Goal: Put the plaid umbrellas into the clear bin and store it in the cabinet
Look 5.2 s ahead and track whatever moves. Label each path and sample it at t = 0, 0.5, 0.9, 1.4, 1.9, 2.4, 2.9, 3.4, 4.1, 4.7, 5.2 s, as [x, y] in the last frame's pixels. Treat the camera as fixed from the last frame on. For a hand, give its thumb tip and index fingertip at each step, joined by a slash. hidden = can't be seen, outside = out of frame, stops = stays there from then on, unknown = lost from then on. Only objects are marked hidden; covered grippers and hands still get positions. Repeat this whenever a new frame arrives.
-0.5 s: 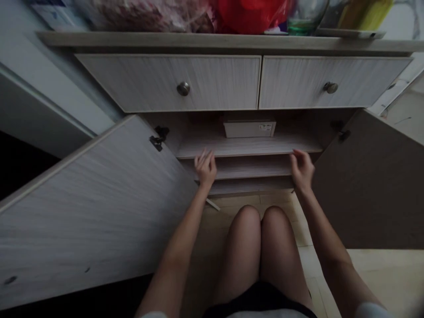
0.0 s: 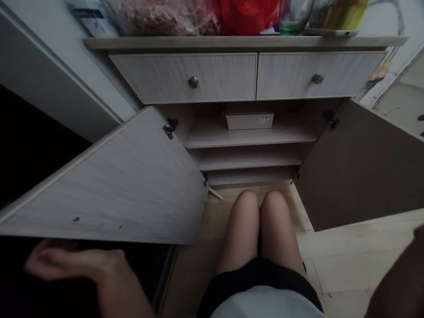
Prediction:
left wood-grain cabinet door: [141, 185] [152, 182] [199, 158] [209, 150] [209, 144] [209, 143] [210, 146] [210, 146] [210, 146] [208, 144] [210, 152]
right wood-grain cabinet door: [352, 165] [352, 167] [318, 151] [298, 147] [294, 142] [294, 141] [296, 144] [296, 144] [296, 144] [293, 142] [300, 150]

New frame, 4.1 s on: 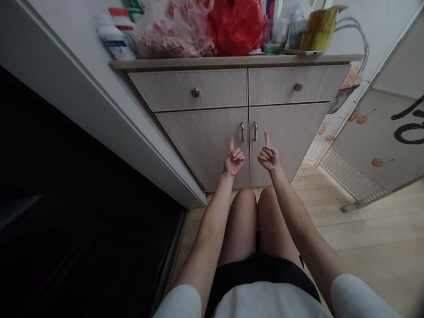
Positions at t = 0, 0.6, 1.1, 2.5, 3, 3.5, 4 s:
left wood-grain cabinet door: [209, 147] [207, 146] [209, 152] [138, 179] stops
right wood-grain cabinet door: [285, 142] [283, 142] [289, 148] [339, 158] stops
white cardboard box: [244, 124] [244, 124] [244, 124] [244, 124] [240, 124] [244, 125] [256, 130]
left hand: [235, 147]/[235, 138] [247, 135]/[244, 128] [241, 147]/[242, 143] [199, 178]/[194, 171] [219, 128]/[215, 129] [224, 109]/[223, 109] [240, 117]/[233, 115]
right hand: [264, 143]/[261, 134] [252, 134]/[253, 127] [262, 144]/[259, 140] [266, 120]/[267, 121] unknown

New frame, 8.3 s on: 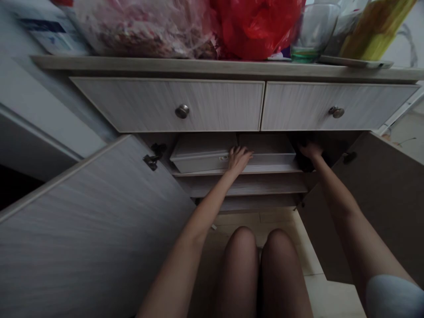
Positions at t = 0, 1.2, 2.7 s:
left wood-grain cabinet door: [96, 238] [82, 254] [205, 173]
right wood-grain cabinet door: [374, 208] [396, 226] [301, 173]
left hand: [250, 156]/[252, 153] outside [248, 176]/[250, 172]

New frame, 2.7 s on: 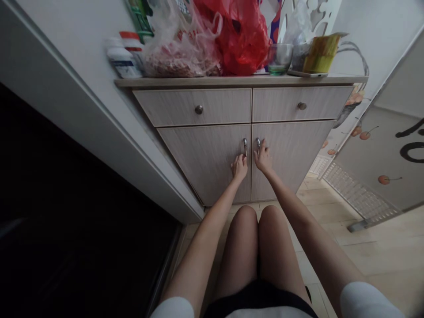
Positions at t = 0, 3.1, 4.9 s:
left wood-grain cabinet door: [211, 163] [210, 168] [137, 204]
left hand: [244, 160]/[246, 158] [242, 159]/[244, 166] [80, 236]/[92, 223]
right hand: [256, 152]/[265, 142] [269, 156]/[263, 160] unknown

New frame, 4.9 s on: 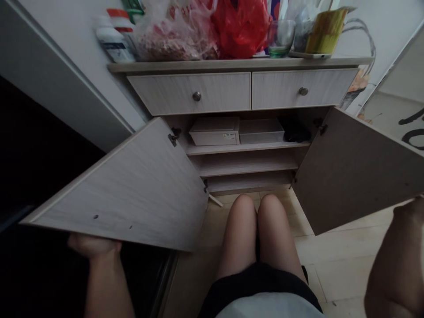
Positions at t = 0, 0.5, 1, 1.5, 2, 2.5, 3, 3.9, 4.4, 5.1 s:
clear plastic bin: [261, 132] [259, 131] [265, 131] [261, 166] [260, 187] [257, 189] stops
black plaid folded umbrella: hidden hidden hidden [286, 128] [286, 128] [286, 128] [286, 128] [282, 130] [254, 177] [254, 181]
left hand: [86, 218]/[97, 207] [130, 247]/[122, 240] [172, 218]/[172, 212] [230, 172]/[232, 168] [230, 196]/[232, 191] [228, 200]/[231, 196] [226, 199]/[229, 195] [226, 200]/[230, 196] [227, 199]/[229, 194] [227, 200]/[234, 200]

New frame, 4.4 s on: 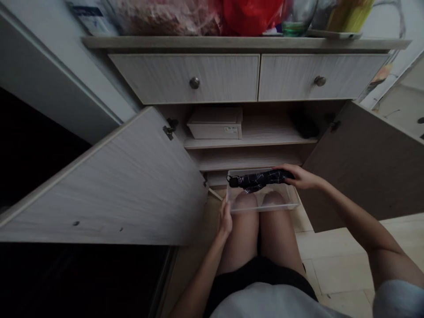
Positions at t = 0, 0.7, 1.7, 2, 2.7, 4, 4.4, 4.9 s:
blue plaid folded umbrella: [301, 124] [301, 124] [300, 123] [299, 125] [266, 184] [261, 189] stops
dark folded umbrella: [310, 125] [310, 125] [310, 125] [310, 125] [310, 125] [306, 122] [304, 122] [284, 128]
left hand: [229, 199]/[231, 193] [229, 200]/[236, 199] [228, 198]/[236, 200] [229, 199]/[237, 200] [229, 200]/[232, 193] [229, 199]/[234, 195] stops
right hand: [285, 179]/[272, 170] [277, 182]/[271, 176] [300, 134]/[301, 129] [294, 137]/[302, 131] [286, 186]/[277, 174] [304, 133]/[310, 127] [300, 133]/[307, 127] [290, 140]/[293, 137]

